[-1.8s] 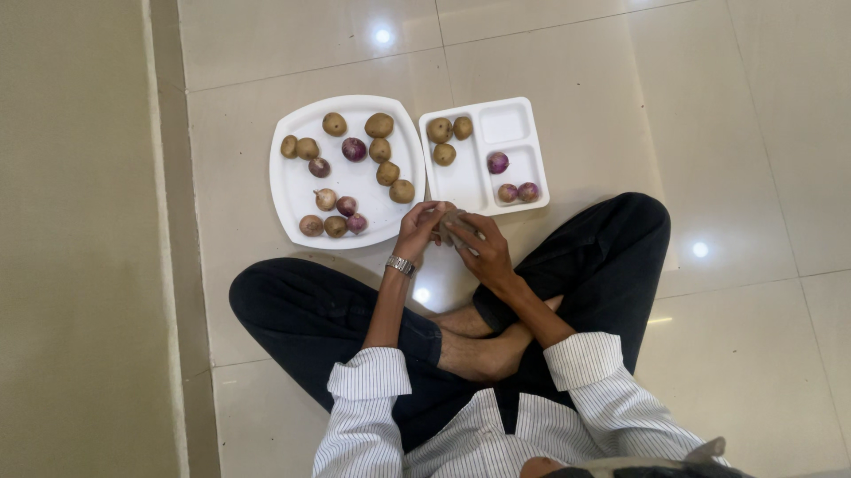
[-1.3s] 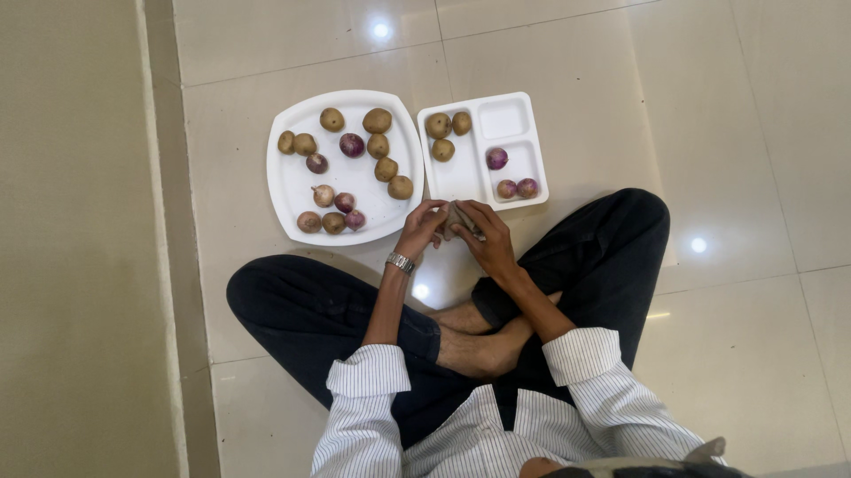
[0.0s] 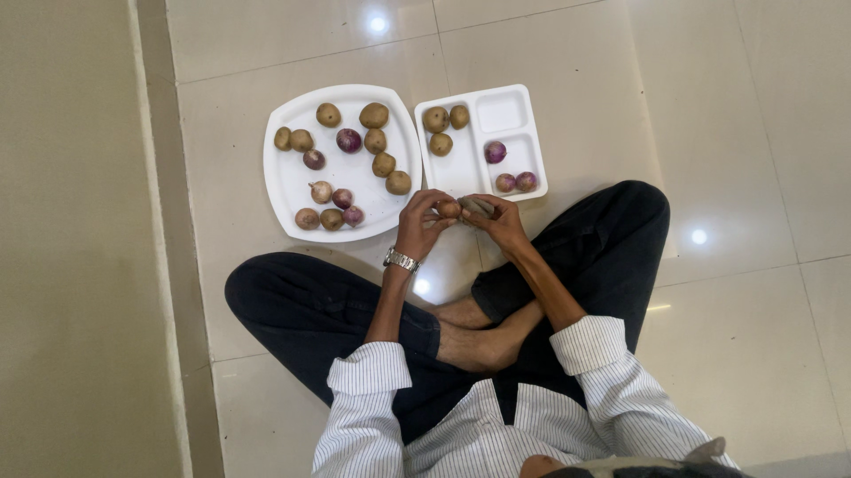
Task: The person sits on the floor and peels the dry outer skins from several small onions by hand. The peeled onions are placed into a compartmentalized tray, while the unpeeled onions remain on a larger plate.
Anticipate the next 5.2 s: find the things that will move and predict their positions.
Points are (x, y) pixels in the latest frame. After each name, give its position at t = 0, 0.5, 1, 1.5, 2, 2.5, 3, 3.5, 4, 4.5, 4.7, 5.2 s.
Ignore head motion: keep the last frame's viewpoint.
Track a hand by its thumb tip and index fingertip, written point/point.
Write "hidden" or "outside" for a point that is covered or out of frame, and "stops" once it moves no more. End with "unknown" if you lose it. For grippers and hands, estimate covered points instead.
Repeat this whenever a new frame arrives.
left hand: (456, 222)/(451, 199) (450, 206)/(444, 189) (446, 200)/(448, 195) (452, 215)/(447, 192) (450, 216)/(447, 196) (452, 223)/(448, 199) (451, 229)/(451, 197) (458, 211)/(451, 197) (460, 218)/(450, 192) (443, 204)/(447, 200) (447, 206)/(446, 202) (452, 209)/(452, 216)

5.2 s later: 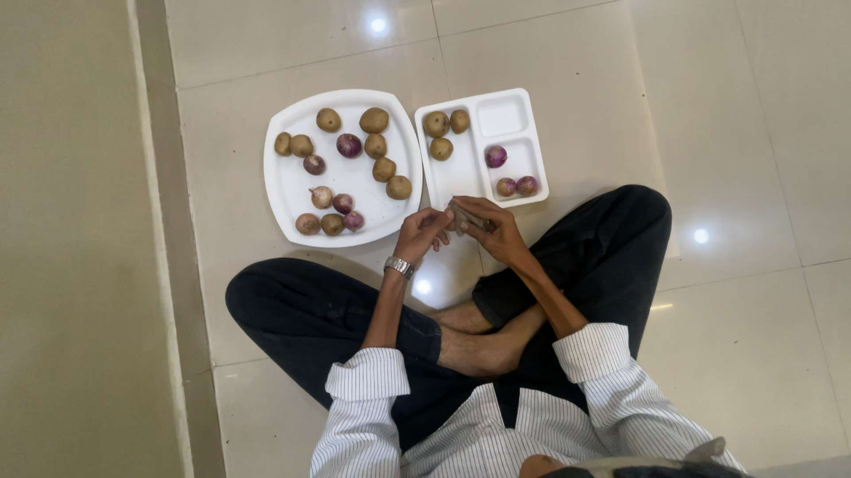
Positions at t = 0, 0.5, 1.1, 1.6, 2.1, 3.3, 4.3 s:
small brownish onion: (449, 216) (456, 221) (452, 218) (452, 219) (456, 219) (535, 152) (522, 156)
left hand: (451, 215)/(452, 222) (463, 233)/(454, 214) (454, 218)/(450, 224) (459, 226)/(449, 216) (460, 226)/(454, 209) (530, 171)/(526, 146) (396, 181)/(377, 162)
right hand: (460, 228)/(456, 201) (468, 218)/(461, 206) (466, 223)/(464, 204) (465, 224)/(462, 208) (467, 215)/(459, 208) (450, 260)/(449, 247) (418, 287)/(406, 293)

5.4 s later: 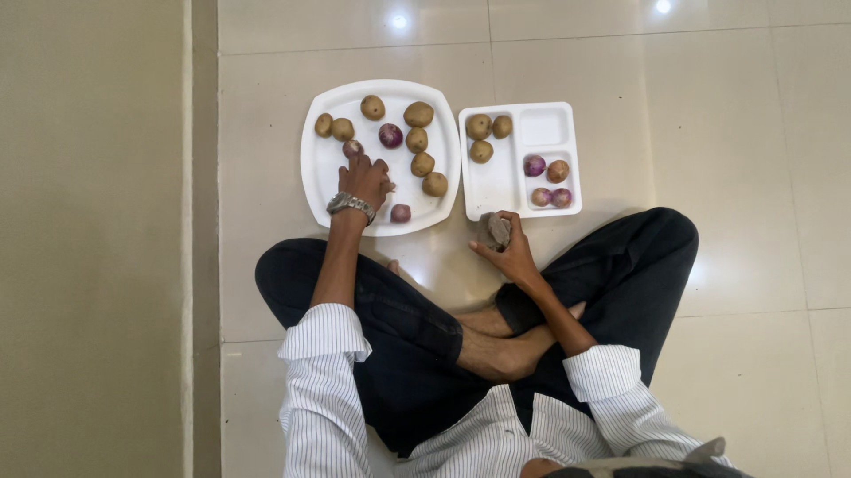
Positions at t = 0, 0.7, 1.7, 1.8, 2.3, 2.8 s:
grey cloth: (495, 231) (491, 232) (476, 240) (475, 242) (478, 237) (474, 242)
left hand: (393, 187)/(386, 175) (457, 208)/(460, 228) (457, 214)/(455, 234) (456, 215)/(458, 234) (451, 220)/(452, 236) (456, 211)/(451, 226)
right hand: (481, 238)/(495, 222) (495, 245)/(489, 217) (482, 256)/(475, 227) (480, 255)/(473, 228) stops

